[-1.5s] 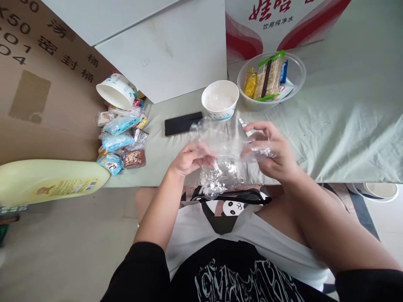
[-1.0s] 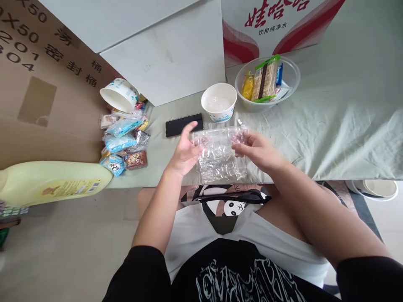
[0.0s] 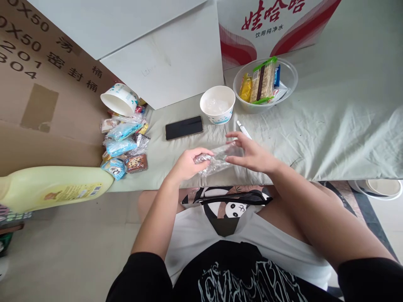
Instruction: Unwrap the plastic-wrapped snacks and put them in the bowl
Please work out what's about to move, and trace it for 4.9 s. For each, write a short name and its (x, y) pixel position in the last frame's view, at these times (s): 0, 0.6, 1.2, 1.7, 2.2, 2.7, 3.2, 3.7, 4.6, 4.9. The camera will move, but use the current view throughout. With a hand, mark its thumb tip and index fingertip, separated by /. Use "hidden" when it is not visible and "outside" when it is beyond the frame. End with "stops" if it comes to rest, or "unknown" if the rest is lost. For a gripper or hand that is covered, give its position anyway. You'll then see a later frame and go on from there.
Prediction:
clear plastic wrap: (217, 159) (224, 145) (201, 107) (219, 102) stops
clear plastic wrap: (136, 162) (136, 162) (136, 162) (134, 166) (132, 170) (185, 152) (185, 143) (196, 157) (187, 154) (195, 152)
red-brown snack packet: (136, 163) (136, 163) (136, 163) (135, 167) (134, 171) (187, 152) (187, 143) (198, 157) (199, 157) (207, 154)
white utility knife: (244, 130) (244, 130) (244, 130) (244, 133) (244, 136) (244, 138) (207, 149) (248, 132) (256, 132) (256, 132)
left hand: (209, 160)/(212, 152) (226, 152)/(225, 152) (206, 114)/(196, 117) (213, 93)/(212, 95) (145, 174)/(141, 165) (174, 143)/(188, 141) (192, 153)/(183, 137) (207, 164)/(197, 146) (179, 149)/(177, 149) (176, 153)/(171, 150)
right hand: (227, 154)/(224, 141) (226, 149)/(226, 136) (236, 149)/(227, 134) (236, 140)/(230, 134) (231, 150)/(227, 144) (247, 146)/(248, 143) (208, 154)/(214, 163) (242, 136)/(242, 128) (217, 161)/(212, 161) (230, 146)/(226, 144)

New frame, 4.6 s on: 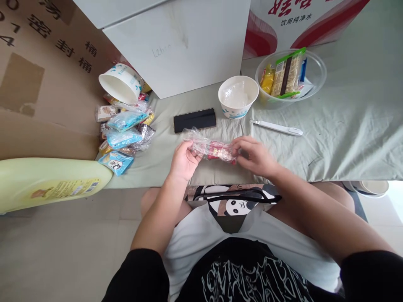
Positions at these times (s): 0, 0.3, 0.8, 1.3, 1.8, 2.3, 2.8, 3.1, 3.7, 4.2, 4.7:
clear plastic wrap: (208, 148) (218, 146) (228, 132) (233, 141) (207, 144) (169, 127) (201, 145) (211, 148) (212, 146) (211, 145) (214, 149)
red-brown snack packet: (217, 152) (225, 149) (240, 136) (238, 144) (232, 153) (298, 76) (275, 73) stops
left hand: (195, 142)/(191, 143) (192, 147)/(185, 143) (214, 145)/(206, 129) (231, 146)/(226, 158) (180, 130)/(193, 135) (136, 127)/(147, 132) (186, 132)/(188, 138) (195, 133)/(199, 139) (180, 131)/(180, 139) (178, 136)/(175, 131) (180, 143)/(175, 147)
right hand: (237, 157)/(232, 156) (253, 141)/(248, 139) (251, 141)/(252, 128) (229, 162)/(226, 166) (233, 144)/(229, 137) (275, 86)/(316, 37) (249, 149)/(230, 136) (229, 149)/(234, 138) (259, 128)/(266, 114) (254, 135)/(253, 126) (260, 145)/(259, 154)

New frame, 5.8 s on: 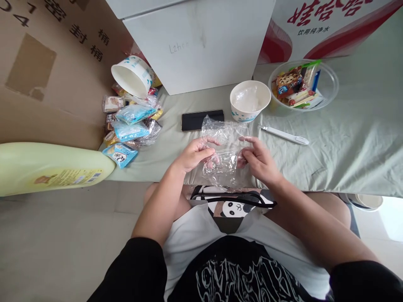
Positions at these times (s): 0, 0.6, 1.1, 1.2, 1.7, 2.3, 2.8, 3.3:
clear plastic wrap: (224, 151) (226, 163) (228, 151) (231, 158) (229, 149) (211, 98) (250, 100) (249, 99)
left hand: (218, 150)/(219, 146) (218, 148)/(212, 152) (220, 150)/(217, 148) (215, 148)/(214, 148) (222, 151)/(221, 143) (221, 100)/(218, 96) (259, 90)/(258, 86) (140, 156)/(129, 146)
right hand: (241, 151)/(237, 145) (240, 151)/(245, 148) (241, 149)/(244, 147) (248, 148)/(245, 151) (236, 157)/(238, 148) (248, 148)/(243, 147) (255, 144)/(251, 148) (238, 155)/(236, 155)

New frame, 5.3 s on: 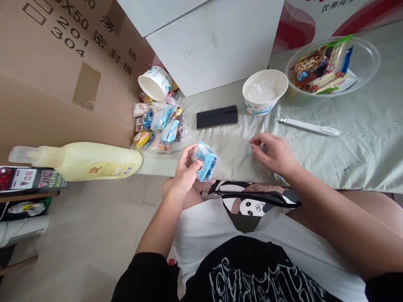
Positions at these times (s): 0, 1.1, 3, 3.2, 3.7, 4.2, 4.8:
white utility knife: (309, 127) (252, 134) (298, 127) stops
blue snack packet: (205, 161) (225, 125) (253, 120) (253, 114) (250, 123) (249, 126) (244, 135)
clear plastic wrap: (205, 159) (227, 123) (245, 117) (242, 110) (241, 120) (240, 125) (242, 134)
left hand: (200, 158)/(197, 145) (234, 137)/(230, 120) (207, 130)/(196, 122) (226, 134)/(220, 118) (226, 131)/(226, 130) (231, 147)/(232, 150) (233, 146)/(230, 142)
right hand: (255, 145)/(250, 145) (255, 139)/(252, 136) (299, 123)/(291, 115) (279, 128)/(278, 112) (268, 132)/(268, 133) (255, 148)/(251, 145) (253, 141)/(257, 135)

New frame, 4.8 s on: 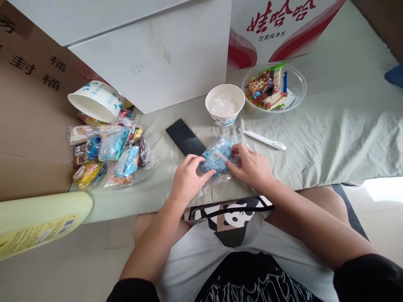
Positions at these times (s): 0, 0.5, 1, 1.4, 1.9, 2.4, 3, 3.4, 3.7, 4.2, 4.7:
blue snack packet: (219, 156) (219, 160) (224, 160) (226, 160) (308, 112) (298, 73) (296, 79) stops
clear plastic wrap: (217, 159) (211, 159) (207, 155) (197, 157) (210, 172) (216, 171) (203, 189) (217, 169) (222, 150) (214, 155) (220, 159)
left hand: (210, 167)/(205, 164) (198, 158)/(195, 166) (189, 148)/(191, 158) (174, 143)/(176, 152) (185, 147)/(182, 160) (189, 150)/(185, 162) (191, 157)/(193, 170) (169, 143)/(188, 150) (190, 145)/(195, 153) (171, 138)/(181, 150) (190, 155)/(184, 141)
right hand: (228, 160)/(231, 152) (223, 171)/(225, 144) (224, 167)/(220, 148) (225, 167)/(220, 150) (294, 120)/(318, 99) (293, 82)/(301, 58) (217, 188)/(214, 147) (224, 152)/(231, 153) (254, 127)/(254, 116) (242, 145)/(246, 125) (260, 132)/(255, 129)

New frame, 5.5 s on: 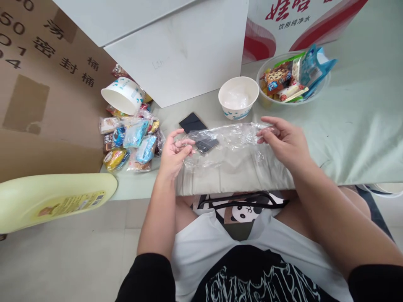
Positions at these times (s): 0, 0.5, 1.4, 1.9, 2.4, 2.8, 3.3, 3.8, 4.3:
clear plastic wrap: (225, 144) (226, 142) (217, 144) (238, 189) (234, 148) (229, 153) (223, 175) (224, 148) (230, 163)
left hand: (194, 146)/(184, 133) (196, 150)/(185, 129) (172, 132)/(182, 142) (209, 156)/(215, 151) (201, 143)/(221, 141) (221, 157)/(222, 151) (204, 163)/(215, 168) (217, 152)/(212, 134) (210, 155)/(211, 159)
right hand: (259, 133)/(257, 123) (264, 131)/(261, 131) (263, 141)/(268, 150) (236, 157)/(231, 152) (229, 153)/(232, 155) (244, 155)/(237, 160) (233, 149)/(227, 144) (232, 158)/(232, 153) (249, 147)/(243, 152)

